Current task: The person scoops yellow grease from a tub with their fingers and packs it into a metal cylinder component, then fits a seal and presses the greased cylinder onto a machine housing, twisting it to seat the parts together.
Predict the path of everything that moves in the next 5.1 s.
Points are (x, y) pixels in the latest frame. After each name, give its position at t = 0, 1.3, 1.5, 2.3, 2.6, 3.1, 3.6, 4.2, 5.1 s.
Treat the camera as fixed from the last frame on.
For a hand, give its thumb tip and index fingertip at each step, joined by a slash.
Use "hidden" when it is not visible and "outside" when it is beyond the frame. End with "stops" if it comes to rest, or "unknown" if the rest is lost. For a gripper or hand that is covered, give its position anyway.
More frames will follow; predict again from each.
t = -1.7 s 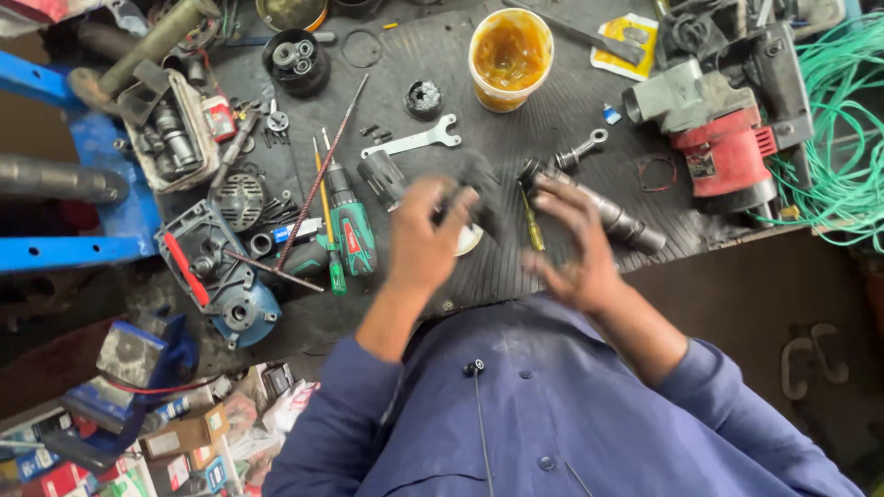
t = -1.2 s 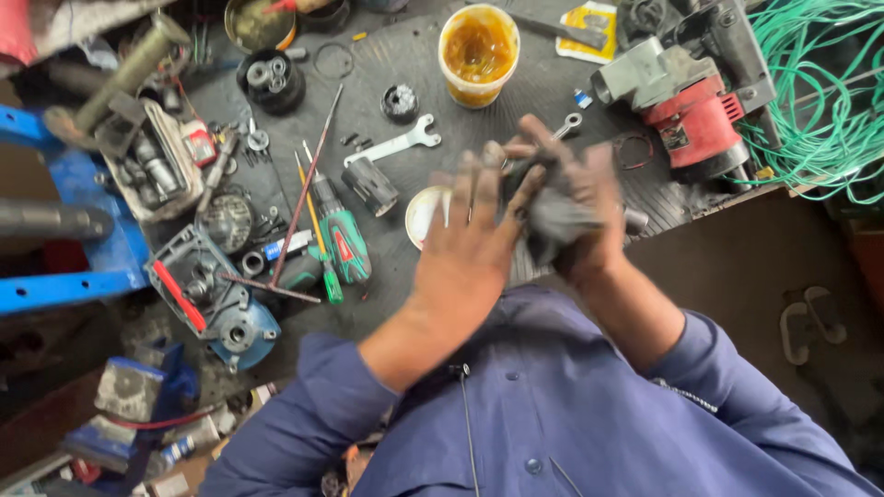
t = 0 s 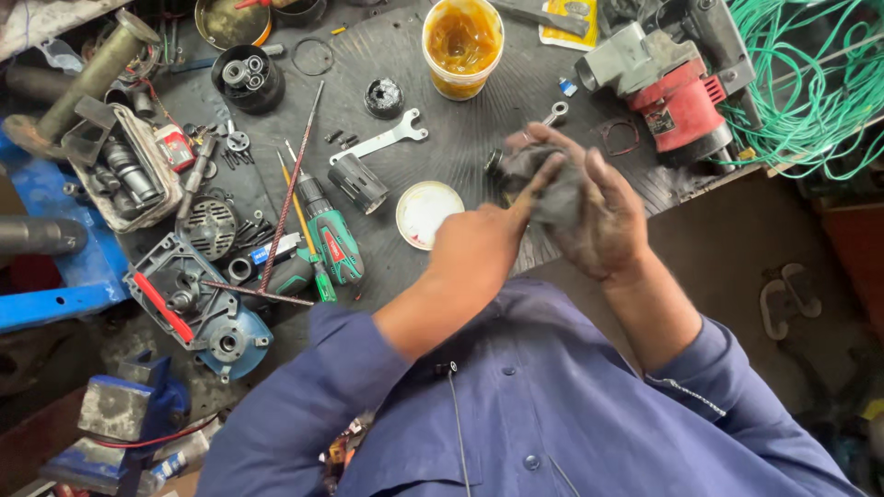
small dark rag: (559, 200) (540, 204) (523, 213) (268, 148) stops
red tub of dark grease with a copper pipe: hidden hidden hidden hidden hidden (573, 42) (621, 107) (619, 93) (513, 218)
left hand: (527, 238)/(527, 227) (550, 228)/(545, 165) (515, 230)/(529, 182) (393, 191)/(389, 160) (434, 158)/(434, 125) (576, 94)/(536, 28) (653, 171)/(611, 102) (653, 125)/(610, 101) (511, 250)/(520, 242)
right hand: (587, 151)/(556, 144) (569, 231)/(578, 123) (513, 253)/(554, 123) unknown

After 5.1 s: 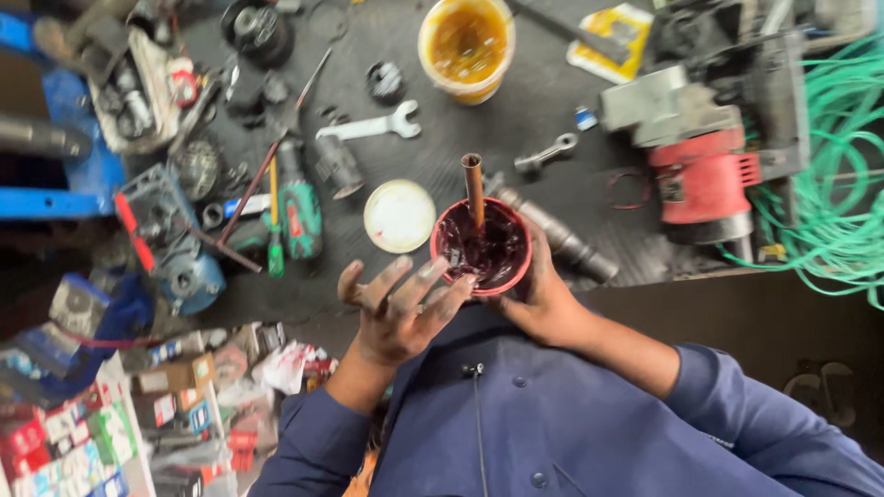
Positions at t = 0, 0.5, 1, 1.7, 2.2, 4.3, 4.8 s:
red tub of dark grease with a copper pipe: (481, 248) (439, 271) (432, 272) (434, 272) (439, 272) (464, 266) (465, 265)
left hand: (459, 283)/(465, 281) (450, 320)/(449, 321) (454, 325)/(420, 305) (465, 317)/(417, 269) (463, 316)/(413, 270) (457, 304)/(449, 285) (458, 301)/(444, 283)
right hand: (488, 298)/(510, 213) (467, 309)/(462, 290) (459, 301)/(452, 277) (462, 298)/(457, 283) (457, 302)/(460, 284) unknown

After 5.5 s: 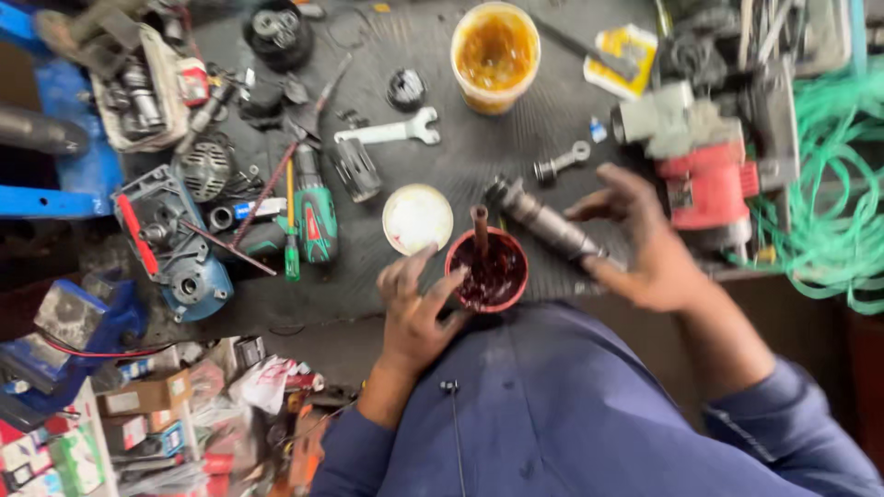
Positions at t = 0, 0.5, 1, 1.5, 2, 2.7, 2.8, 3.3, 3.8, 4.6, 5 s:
red tub of dark grease with a copper pipe: (486, 271) (464, 283) (431, 303) (454, 293) (433, 306) (443, 268) stops
steel cylinder barrel: (548, 224) (548, 224) (548, 224) (548, 224) (548, 224) (550, 227) (547, 222) (587, 303) (578, 290) (558, 311) (564, 304)
left hand: (473, 308)/(460, 272) (422, 317)/(435, 268) (426, 361)/(432, 312) (419, 355)/(436, 305) (413, 344)/(420, 306) (352, 330)/(398, 274) (357, 350)/(408, 275) (583, 407)/(542, 295) (574, 395)/(593, 303) (533, 431)/(536, 320) (529, 417)/(557, 349)
right hand: (585, 258)/(603, 162) (439, 309)/(507, 257) (419, 304)/(474, 308) (433, 299)/(494, 278) (422, 306)/(476, 301) (528, 263)/(547, 220) (532, 244)/(548, 200) (558, 301)/(575, 270) (547, 299)/(563, 265) (531, 309)/(549, 260) (543, 307)/(553, 269)

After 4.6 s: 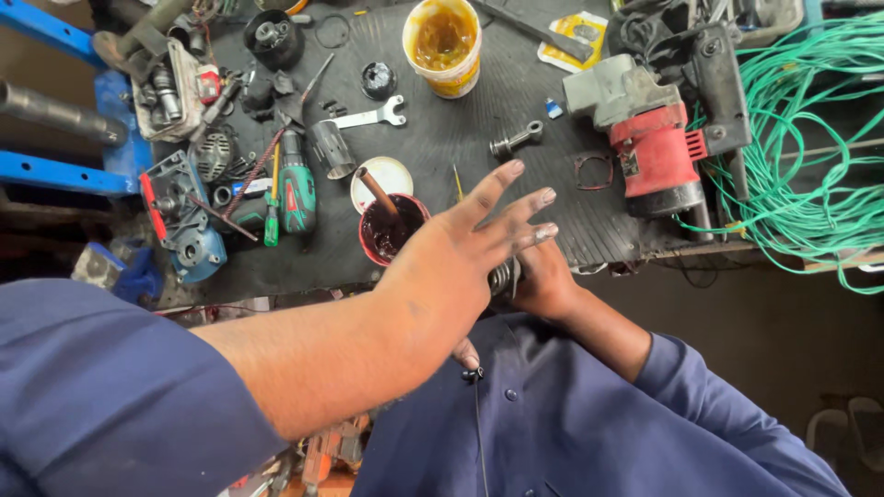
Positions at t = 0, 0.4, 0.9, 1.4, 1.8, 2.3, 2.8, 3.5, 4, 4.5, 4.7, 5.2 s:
red tub of dark grease with a copper pipe: (392, 229) (392, 229) (392, 229) (404, 237) (358, 211) (324, 20) (329, 17) (337, 41) stops
steel cylinder barrel: (504, 275) (502, 264) (525, 248) (491, 185) (463, 224) (414, 180) (424, 179) stops
piston with connecting rod: (515, 139) (515, 139) (515, 139) (515, 139) (515, 139) (515, 139) (520, 145) (534, 175) (533, 196) (527, 196) (520, 191) (518, 168)
left hand: (447, 368)/(464, 271) (413, 330)/(453, 278) (476, 315)/(480, 255) (419, 291)/(351, 213) (400, 245)/(278, 184) (360, 22)/outside (357, 44)/outside (509, 202)/(482, 123) (516, 215)/(483, 166) (504, 208)/(478, 167) (498, 200)/(471, 160) (499, 183)/(466, 140)
right hand: (491, 282)/(499, 228) (497, 276)/(499, 235) (503, 267)/(512, 237) (494, 220)/(517, 177) (462, 242)/(494, 204) (412, 238)/(440, 188) (543, 156)/(534, 128) (551, 171)/(557, 163) (586, 170)/(563, 184) (571, 179)/(554, 189) (564, 177)/(547, 182) (545, 164)/(549, 164)

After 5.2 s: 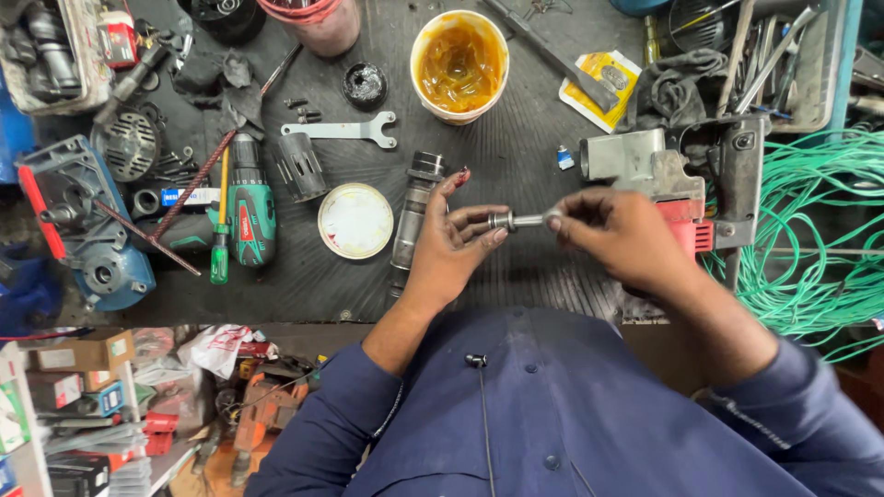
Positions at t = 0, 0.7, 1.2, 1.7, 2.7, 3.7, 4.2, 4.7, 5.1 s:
piston with connecting rod: (524, 221) (465, 76) (463, 78) (482, 67) (549, 238) (479, 201) (440, 35) (433, 39) (429, 55)
red and grey rotary hammer body: (670, 186) (670, 186) (670, 186) (670, 186) (670, 186) (670, 186) (653, 208) (643, 217) (645, 253)
left hand: (499, 232)/(465, 172) (421, 220)/(399, 180) (416, 216)/(401, 183) (427, 196)/(402, 156) (519, 238)/(506, 184) (459, 194)/(411, 140) (448, 49)/(430, 7) (436, 55)/(414, 12) (407, 26)/outside
right hand: (553, 223)/(553, 217) (478, 67)/(470, 47) (485, 69)/(488, 59) (507, 41)/(536, 50) (583, 240)/(581, 254) (712, 165)/(720, 135) (724, 127)/(758, 113) (696, 126)/(741, 126) (725, 209)/(740, 219)

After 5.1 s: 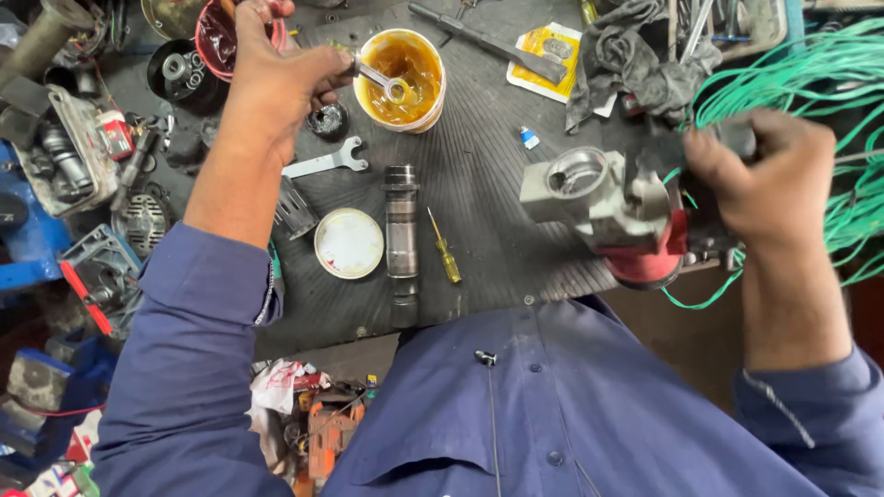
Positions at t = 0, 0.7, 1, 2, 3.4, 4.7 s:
piston with connecting rod: (373, 75) (408, 72) (376, 56) (322, 81) (514, 264) (552, 278)
red and grey rotary hammer body: (628, 207) (623, 286) (610, 296) (614, 281) (648, 271) (647, 273)
left hand: (343, 55)/(290, 9) (409, 88)/(422, 8) (378, 70)/outside (309, 98)/(232, 15) (490, 254)/(457, 203) (547, 285)/(509, 209)
right hand: (693, 145)/(716, 151) (701, 336)/(710, 295) (679, 359)/(691, 304) (645, 335)/(641, 263) (678, 320)/(657, 280) (665, 323)/(638, 279)

